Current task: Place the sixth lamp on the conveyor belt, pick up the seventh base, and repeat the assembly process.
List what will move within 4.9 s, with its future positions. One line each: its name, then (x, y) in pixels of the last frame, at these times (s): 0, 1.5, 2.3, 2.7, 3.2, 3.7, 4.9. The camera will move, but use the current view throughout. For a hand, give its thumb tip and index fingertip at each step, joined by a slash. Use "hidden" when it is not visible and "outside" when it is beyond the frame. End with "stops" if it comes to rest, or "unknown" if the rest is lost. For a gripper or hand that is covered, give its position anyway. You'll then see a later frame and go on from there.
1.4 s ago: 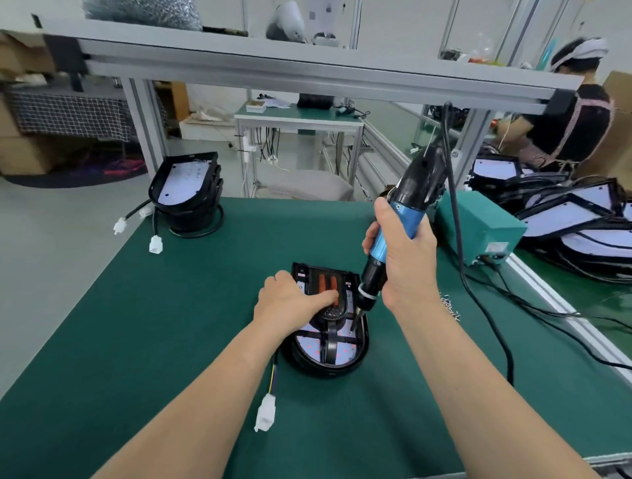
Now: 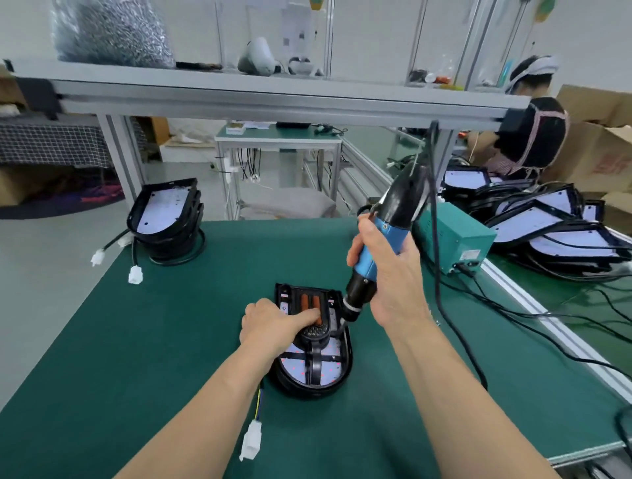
blue and black electric screwdriver: (384, 242) (478, 332) (458, 240) (413, 227) (394, 234) (385, 223) (321, 247)
small silver screw: hidden hidden (339, 327) (313, 321) (303, 325) (296, 320) hidden
left hand: (322, 309)/(280, 317) (424, 320)/(431, 325) (333, 330)/(336, 324) (312, 330)/(313, 324) (307, 333)/(301, 326) (264, 303)/(267, 303) (296, 302)/(272, 329)
right hand: (358, 223)/(362, 224) (497, 297)/(475, 302) (461, 198)/(449, 210) (404, 182)/(403, 193) (387, 194)/(386, 206) (370, 186)/(374, 199) (292, 227)/(304, 235)

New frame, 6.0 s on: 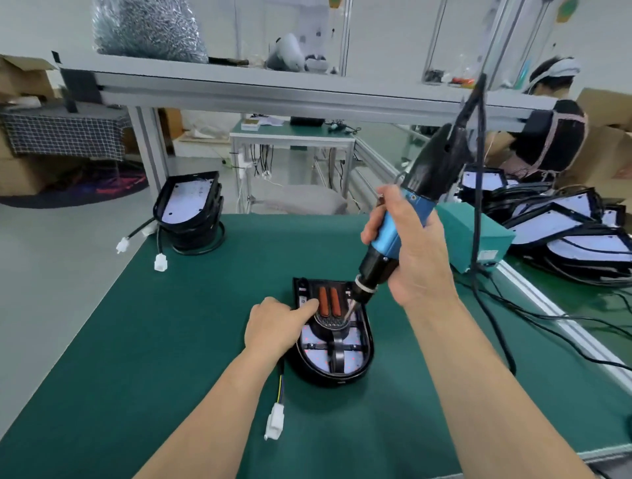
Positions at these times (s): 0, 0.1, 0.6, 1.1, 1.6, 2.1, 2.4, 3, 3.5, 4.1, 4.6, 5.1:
blue and black electric screwdriver: (403, 222) (448, 242) (505, 319) (508, 321) (509, 321) (495, 289) (481, 266) (457, 261) (436, 268) (429, 263) (429, 242) (486, 249)
small silver screw: hidden hidden hidden hidden hidden (391, 323) (376, 309) (355, 309) (342, 310) (330, 308) (334, 294) (377, 293)
left hand: (316, 298)/(287, 326) (315, 300)/(282, 326) (322, 287)/(287, 276) (435, 323)/(426, 320) (425, 317)/(425, 318) (383, 326)/(390, 323) (371, 316)/(374, 314) (345, 315)/(351, 309) (332, 316)/(343, 317) (340, 311)/(337, 293) (326, 300)/(294, 273) (326, 256)/(328, 258)
right hand: (383, 191)/(380, 199) (449, 202)/(434, 216) (528, 290)/(505, 295) (532, 291)/(508, 295) (531, 292)/(508, 296) (518, 255)/(499, 265) (508, 225)/(488, 238) (477, 222)/(460, 235) (447, 229)/(436, 246) (438, 223)/(428, 239) (435, 203)/(426, 218) (505, 211)/(489, 223)

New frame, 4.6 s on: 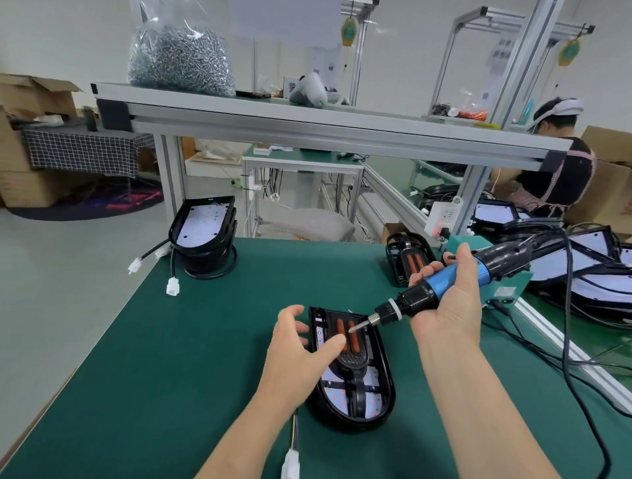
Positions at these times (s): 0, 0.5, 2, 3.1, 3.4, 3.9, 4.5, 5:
blue and black electric screwdriver: (449, 281) (507, 291) (531, 289) (467, 288) (461, 288) (457, 289) stops
small silver screw: (350, 331) (393, 330) hidden (364, 339) (358, 342) (356, 341) (355, 343) (349, 344)
left hand: (342, 338)/(307, 306) (339, 288)/(341, 290) (409, 333)/(408, 328) (358, 344)/(363, 342) (349, 340)/(359, 339) (352, 344)/(353, 342) (358, 346)/(356, 343) (351, 330)/(356, 340)
right hand: (456, 242)/(446, 256) (527, 252)/(510, 264) (550, 251)/(533, 264) (476, 246)/(463, 260) (471, 248)/(458, 263) (465, 249)/(452, 264) (467, 251)/(452, 265) (464, 253)/(453, 271)

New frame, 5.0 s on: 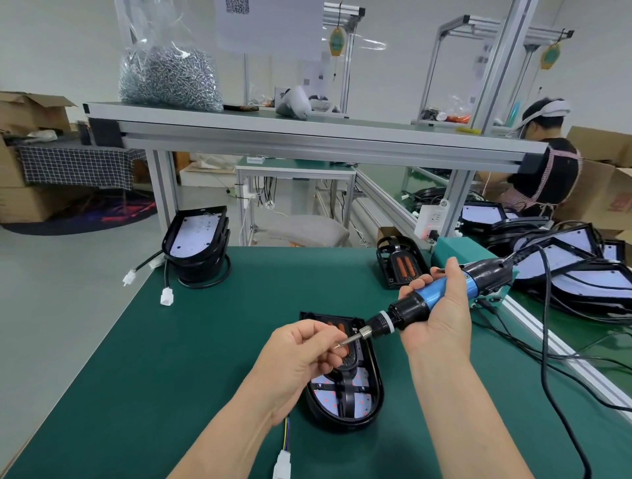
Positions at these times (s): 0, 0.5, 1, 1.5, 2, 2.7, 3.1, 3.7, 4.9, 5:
blue and black electric screwdriver: (438, 293) (436, 279) (374, 242) (359, 244) (355, 244) (345, 249) (352, 247) (502, 302) (529, 379) (532, 380)
small silver screw: (337, 346) (337, 341) (318, 316) (317, 321) (317, 323) hidden hidden hidden hidden hidden
left hand: (338, 332)/(344, 342) (318, 328)/(292, 324) (348, 344)/(307, 352) (344, 340)/(304, 346) (344, 339)/(307, 346) (345, 345)/(309, 347) (346, 344)/(310, 355) (346, 344)/(327, 349) (341, 343)/(317, 355) (343, 343)/(321, 355)
right hand: (444, 254)/(435, 272) (438, 244)/(435, 253) (361, 215)/(371, 224) (346, 219)/(355, 229) (339, 223)/(348, 232) (323, 232)/(335, 239) (334, 226)/(345, 229) (502, 265)/(498, 276) (529, 363)/(569, 377) (531, 368)/(562, 372)

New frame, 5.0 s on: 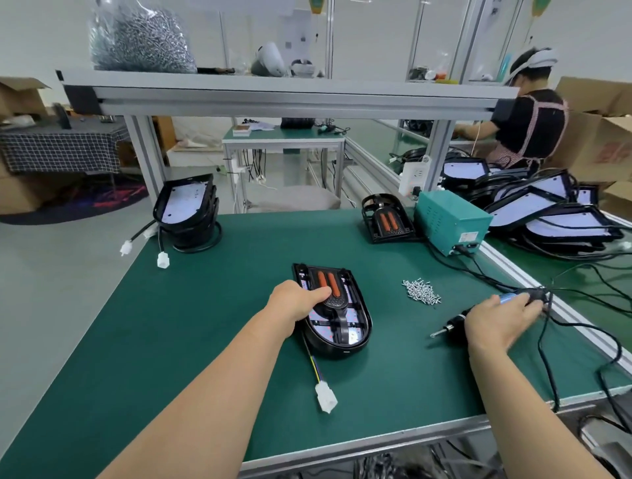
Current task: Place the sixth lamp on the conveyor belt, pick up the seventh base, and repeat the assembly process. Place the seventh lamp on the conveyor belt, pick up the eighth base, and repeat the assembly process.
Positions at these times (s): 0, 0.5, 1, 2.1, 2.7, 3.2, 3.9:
black lamp with two orange strips: (333, 306) (318, 285) (307, 277) (352, 241) (620, 213) hidden hidden
left hand: (329, 287)/(310, 299) (309, 280)/(317, 280) (289, 277)/(311, 276) (261, 266)/(299, 280) (269, 271)/(290, 283) unknown
right hand: (499, 298)/(527, 300) (433, 289)/(447, 272) (318, 317)/(317, 289) (348, 291)/(341, 275) (599, 263)/(595, 244) unknown

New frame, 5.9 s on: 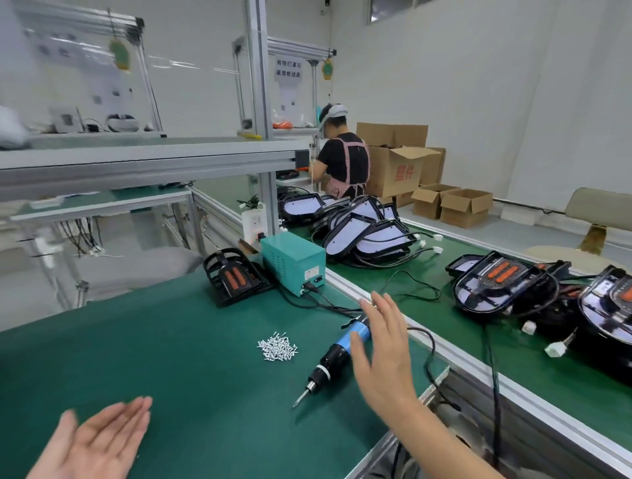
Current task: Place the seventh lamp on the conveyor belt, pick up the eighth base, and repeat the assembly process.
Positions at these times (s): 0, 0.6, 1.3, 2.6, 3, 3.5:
black lamp base with white LED board: outside outside outside outside outside (33, 408)
left hand: (85, 383)/(163, 368) (76, 402)/(125, 396) outside outside outside outside/(67, 477)
right hand: (356, 332)/(363, 301) (181, 377)/(190, 349) (178, 400)/(183, 379) (156, 409)/(174, 396) (176, 423)/(177, 392) (160, 391)/(166, 371)

